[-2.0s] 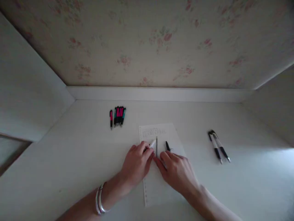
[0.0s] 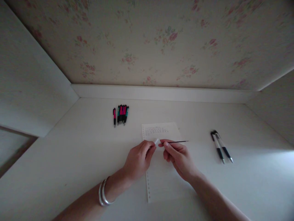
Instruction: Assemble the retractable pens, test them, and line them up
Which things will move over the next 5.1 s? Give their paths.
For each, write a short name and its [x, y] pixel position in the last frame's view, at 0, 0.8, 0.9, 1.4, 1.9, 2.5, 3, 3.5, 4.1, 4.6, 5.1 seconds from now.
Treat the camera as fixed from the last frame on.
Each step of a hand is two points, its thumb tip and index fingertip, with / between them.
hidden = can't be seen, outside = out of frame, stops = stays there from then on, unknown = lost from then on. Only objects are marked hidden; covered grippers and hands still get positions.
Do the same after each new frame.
thin black ink refill: [175, 142] [171, 143] [172, 141] [172, 142] [171, 142] [170, 143] [171, 146] [170, 146] [169, 144] [174, 141] [181, 138]
right hand: [164, 142]/[159, 146] [162, 144]/[156, 147] [164, 143]/[158, 145] [163, 143]/[157, 145] [162, 144]/[156, 146] [162, 144]/[155, 147] [160, 145]/[154, 149] [160, 147]/[154, 151] [159, 145]/[156, 151] [166, 142]/[161, 146] [172, 138]/[167, 141]

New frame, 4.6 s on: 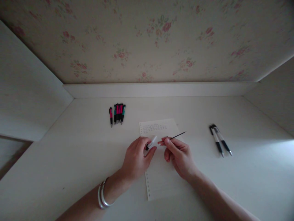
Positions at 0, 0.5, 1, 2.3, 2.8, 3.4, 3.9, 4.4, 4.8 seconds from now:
white pen barrel with black clicker: [152, 142] [155, 141] [156, 142] [158, 145] [158, 146] [160, 152] [159, 152] [159, 158] [155, 162]
thin black ink refill: [173, 138] [179, 134] [178, 133] [176, 133] [171, 136] [171, 137] [168, 138] [167, 142] [160, 149]
left hand: [153, 147]/[152, 142] [151, 144]/[155, 141] [152, 144]/[156, 141] [155, 147]/[159, 144] [155, 147]/[159, 146] [160, 151]/[163, 159] [161, 151]/[164, 155] [161, 154]/[166, 158] [158, 153]/[162, 161]
right hand: [165, 139]/[160, 143] [170, 134]/[166, 138] [171, 134]/[166, 137] [170, 135]/[163, 135] [168, 138]/[162, 138] [168, 136]/[164, 142] [164, 139]/[158, 141] [163, 145]/[155, 148] [165, 156]/[152, 151]

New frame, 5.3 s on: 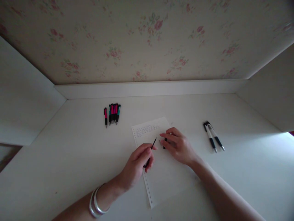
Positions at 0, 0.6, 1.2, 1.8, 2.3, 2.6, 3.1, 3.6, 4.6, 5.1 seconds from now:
black pen grip section: [165, 142] [165, 142] [165, 142] [165, 142] [165, 142] [166, 139] [169, 136] [166, 139] [160, 147] [157, 150]
left hand: [150, 148]/[155, 150] [150, 147]/[154, 150] [157, 150]/[155, 163] [157, 151]/[154, 163] [157, 151]/[155, 162] [157, 151]/[155, 162] [157, 151]/[156, 162] [157, 151]/[156, 163] [158, 152]/[158, 161] [160, 155]/[161, 162]
right hand: [163, 140]/[159, 137] [163, 140]/[161, 141] [164, 139]/[164, 136] [163, 141]/[162, 135] [168, 134]/[166, 131] [164, 138]/[163, 134] [171, 130]/[169, 129] [169, 133]/[167, 131] [164, 142]/[162, 140] [159, 148]/[158, 146]

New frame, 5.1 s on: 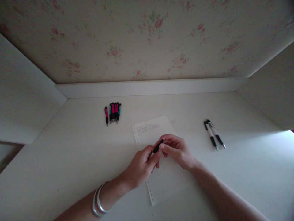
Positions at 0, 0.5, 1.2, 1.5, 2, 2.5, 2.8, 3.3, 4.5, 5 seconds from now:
silver pen tip cone: [167, 141] [167, 141] [167, 141] [167, 141] [167, 141] [167, 141] [167, 141] hidden [161, 139] [161, 141]
left hand: [161, 152]/[162, 160] [157, 149]/[160, 162] [156, 149]/[160, 163] [156, 149]/[160, 160] [155, 148]/[158, 161] [159, 152]/[159, 155] [154, 146]/[156, 159] [154, 147]/[154, 157] [154, 144]/[158, 157] [156, 146]/[159, 157]
right hand: [160, 146]/[159, 144] [156, 148]/[159, 149] [160, 146]/[153, 144] [160, 146]/[153, 139] [158, 149]/[155, 149] [159, 149]/[161, 155] [174, 128]/[169, 133] [161, 144]/[158, 147] [162, 138]/[159, 138] [161, 144]/[161, 142]

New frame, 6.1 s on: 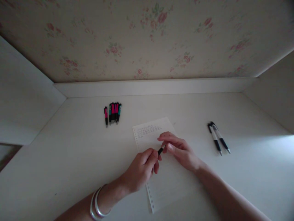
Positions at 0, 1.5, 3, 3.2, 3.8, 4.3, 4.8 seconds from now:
black pen grip section: [160, 151] [159, 150] [160, 151] [160, 152] [157, 148] [153, 145] [155, 148]
silver pen tip cone: [164, 147] [163, 145] [163, 148] [164, 148] [161, 145] [158, 144] [159, 147]
left hand: [158, 151]/[161, 163] [157, 150]/[160, 162] [159, 152]/[160, 162] [159, 153]/[160, 163] [155, 148]/[156, 160] [150, 148]/[150, 149] [152, 150]/[151, 150]
right hand: [166, 147]/[160, 143] [165, 146]/[159, 140] [162, 145]/[165, 150] [162, 144]/[165, 152] [165, 142]/[161, 140] [160, 148]/[158, 138] [158, 146]/[161, 155]

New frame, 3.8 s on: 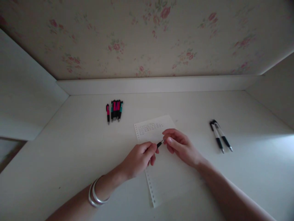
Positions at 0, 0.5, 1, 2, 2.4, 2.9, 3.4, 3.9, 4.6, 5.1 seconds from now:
left hand: [157, 144]/[158, 156] [151, 144]/[152, 146] [153, 147]/[152, 147] stops
right hand: [167, 138]/[162, 136] [161, 144]/[159, 135] [160, 142]/[162, 151] [160, 145]/[158, 144] [161, 143]/[160, 145] [161, 143]/[159, 138] [161, 143]/[160, 144] [163, 142]/[161, 140] [165, 138]/[158, 138] [162, 143]/[158, 139]

